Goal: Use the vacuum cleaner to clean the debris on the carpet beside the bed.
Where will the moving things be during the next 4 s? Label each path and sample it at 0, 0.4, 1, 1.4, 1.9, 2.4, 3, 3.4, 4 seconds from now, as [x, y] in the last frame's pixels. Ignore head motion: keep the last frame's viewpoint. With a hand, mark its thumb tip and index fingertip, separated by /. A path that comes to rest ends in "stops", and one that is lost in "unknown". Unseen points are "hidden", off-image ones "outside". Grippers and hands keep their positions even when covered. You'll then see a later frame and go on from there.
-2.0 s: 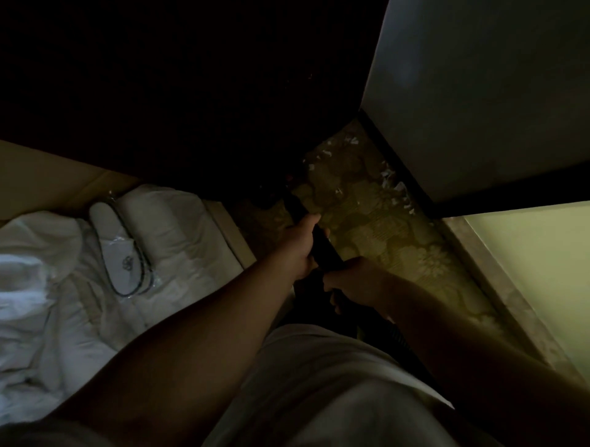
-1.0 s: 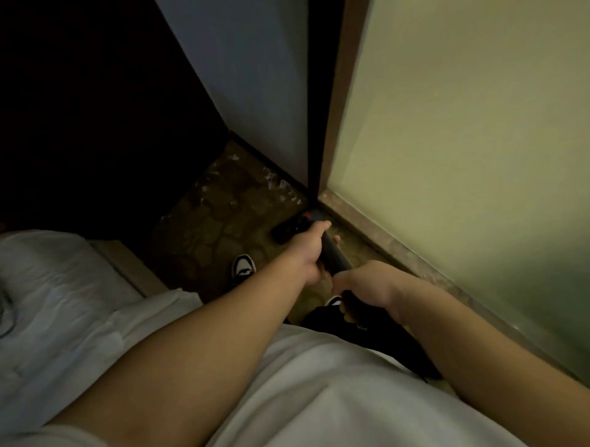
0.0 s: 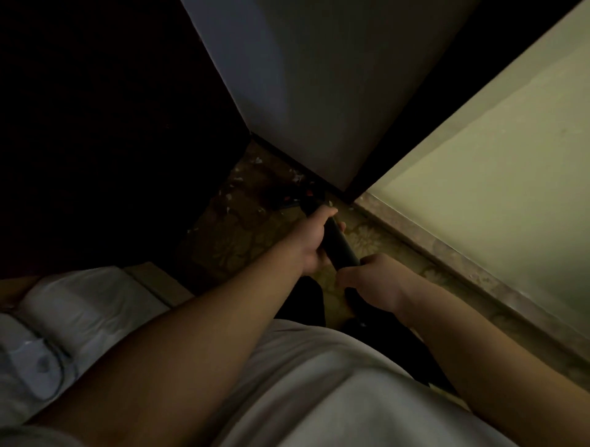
black vacuum wand with floor nozzle and hose: [336, 243] [303, 215] [285, 233] [319, 256] [401, 302] [474, 347] [411, 316] [350, 279] [294, 246]
left hand: [335, 212]/[336, 223] [303, 188]/[307, 196] [284, 212]/[288, 219] [318, 232]/[321, 241] [402, 280]/[405, 287] [476, 319]/[478, 332] [411, 286]/[410, 294] [353, 252]/[353, 260] [296, 224]/[300, 232]
right hand: [340, 282]/[347, 293] [310, 252]/[316, 260] [305, 258]/[315, 262] [338, 283]/[346, 287] [425, 342]/[434, 343] [502, 401]/[500, 400] [433, 365]/[435, 363] [359, 325]/[367, 325] [307, 282]/[317, 288]

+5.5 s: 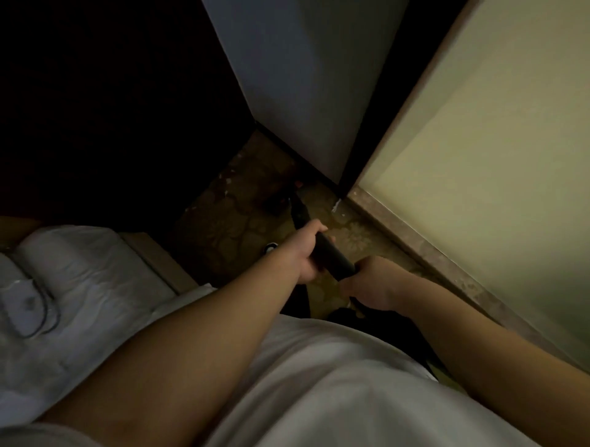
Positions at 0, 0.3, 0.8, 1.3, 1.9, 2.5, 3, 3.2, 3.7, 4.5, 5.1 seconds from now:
black vacuum wand with floor nozzle and hose: [326, 253] [252, 212] [219, 208] [229, 223] [303, 249] [251, 187] [252, 199] [268, 211] [288, 250] [187, 260] [235, 305]
left hand: [330, 228]/[332, 237] [255, 192]/[260, 201] [221, 190]/[225, 197] [232, 204]/[236, 211] [302, 225]/[307, 233] [252, 168]/[256, 176] [253, 181]/[257, 187] [268, 192]/[272, 199] [286, 224]/[290, 232] [188, 239]/[191, 246] [238, 276]/[243, 284]
right hand: [341, 287]/[348, 292] [264, 243]/[270, 249] [230, 236]/[239, 240] [240, 249]/[249, 255] [315, 288]/[324, 292] [260, 214]/[268, 216] [262, 227]/[268, 231] [280, 239]/[286, 243] [301, 282]/[311, 287] [188, 293]/[209, 288] [247, 343]/[252, 346]

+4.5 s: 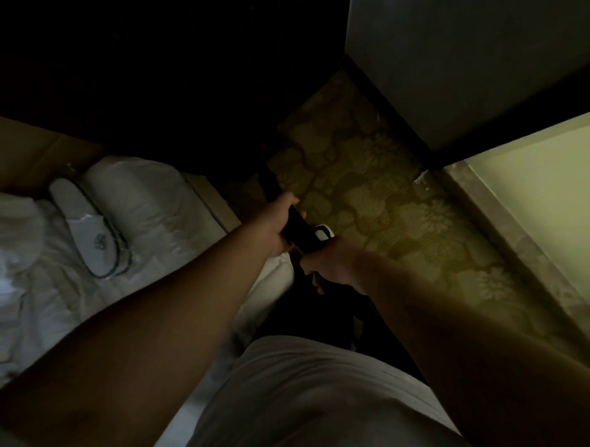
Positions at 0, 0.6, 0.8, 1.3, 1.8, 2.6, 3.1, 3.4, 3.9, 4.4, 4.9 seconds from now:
black vacuum wand with floor nozzle and hose: [298, 229] [374, 302] [425, 335] [467, 291] [470, 195] [575, 340] outside [547, 282] [529, 247] [488, 197] [459, 180]
left hand: [300, 202]/[303, 212] [375, 264]/[372, 272] [424, 296]/[418, 299] [477, 254]/[462, 256] [478, 171]/[477, 184] [584, 300]/[571, 309] outside/[589, 300] [586, 269]/[559, 271] [551, 225]/[545, 232] [502, 166]/[495, 175] [473, 154]/[459, 164]
right hand: [306, 273]/[317, 265] [399, 358]/[404, 363] [445, 397]/[453, 395] [481, 352]/[485, 351] [477, 244]/[476, 252] [570, 400]/[575, 416] [575, 375]/[571, 383] [516, 303]/[500, 303] [497, 280]/[477, 282] [472, 240]/[459, 247] [454, 216]/[450, 228]

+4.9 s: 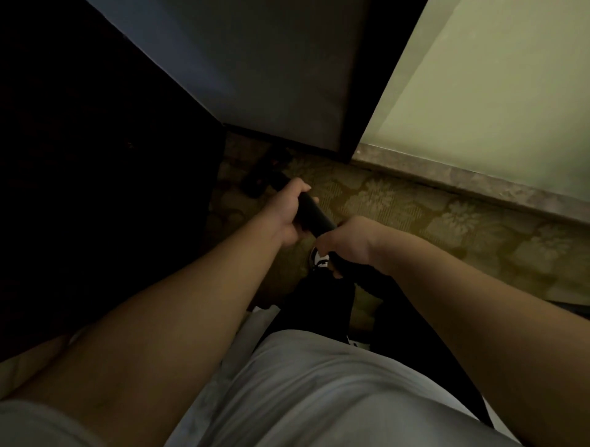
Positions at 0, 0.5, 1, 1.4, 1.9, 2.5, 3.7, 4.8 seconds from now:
black vacuum wand with floor nozzle and hose: [312, 215] [394, 226] [487, 278] [382, 246] [296, 214] [328, 238] [397, 233] [381, 245]
left hand: [311, 189]/[313, 195] [395, 199]/[395, 208] [482, 242]/[480, 250] [397, 208]/[389, 217] [306, 182]/[305, 193] [328, 205]/[331, 215] [396, 201]/[396, 208] [379, 213]/[381, 225]
right hand: [317, 250]/[325, 256] [406, 271]/[409, 277] [500, 330]/[496, 334] [372, 293]/[368, 297] [284, 252]/[285, 262] [330, 280]/[332, 286] [399, 271]/[398, 276] [384, 283]/[384, 288]

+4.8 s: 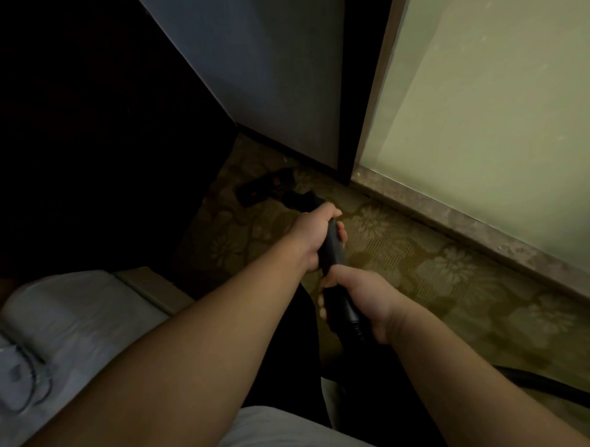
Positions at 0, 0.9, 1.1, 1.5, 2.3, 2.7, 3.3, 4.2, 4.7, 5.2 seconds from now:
black vacuum wand with floor nozzle and hose: [330, 245] [325, 236] [337, 241] [326, 216] [311, 180] [350, 223] [437, 373] [318, 264] [384, 332] outside
left hand: [340, 215]/[337, 226] [332, 203]/[328, 215] [341, 204]/[337, 217] [329, 182]/[326, 194] [323, 158]/[320, 168] [366, 199]/[361, 209] [440, 325]/[437, 340] [331, 236]/[328, 246] [401, 298]/[400, 309] outside
right hand: [320, 285]/[318, 290] [320, 283]/[322, 288] [332, 293]/[336, 297] [322, 263]/[325, 269] [297, 211]/[295, 220] [337, 259]/[338, 274] outside [306, 315]/[310, 321] [372, 386]/[372, 396] outside

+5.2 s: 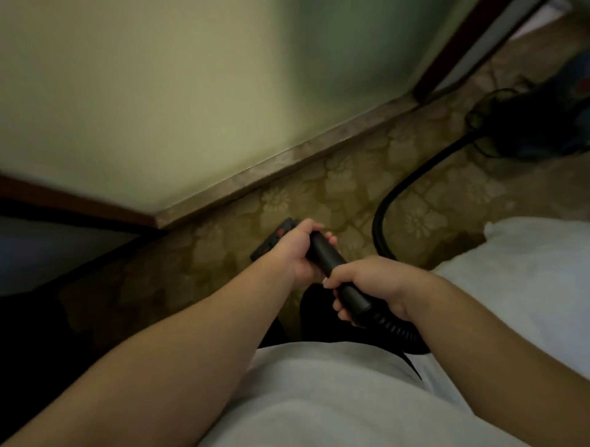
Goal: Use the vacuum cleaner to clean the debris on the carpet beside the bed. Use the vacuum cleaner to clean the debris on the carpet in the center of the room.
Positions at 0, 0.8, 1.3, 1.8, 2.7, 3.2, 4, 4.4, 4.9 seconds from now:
black vacuum wand with floor nozzle and hose: [324, 253] outside outside outside outside outside outside outside outside
left hand: [329, 230]/[330, 237] outside outside outside outside outside outside outside outside
right hand: [326, 287]/[331, 294] outside outside outside outside outside outside outside outside

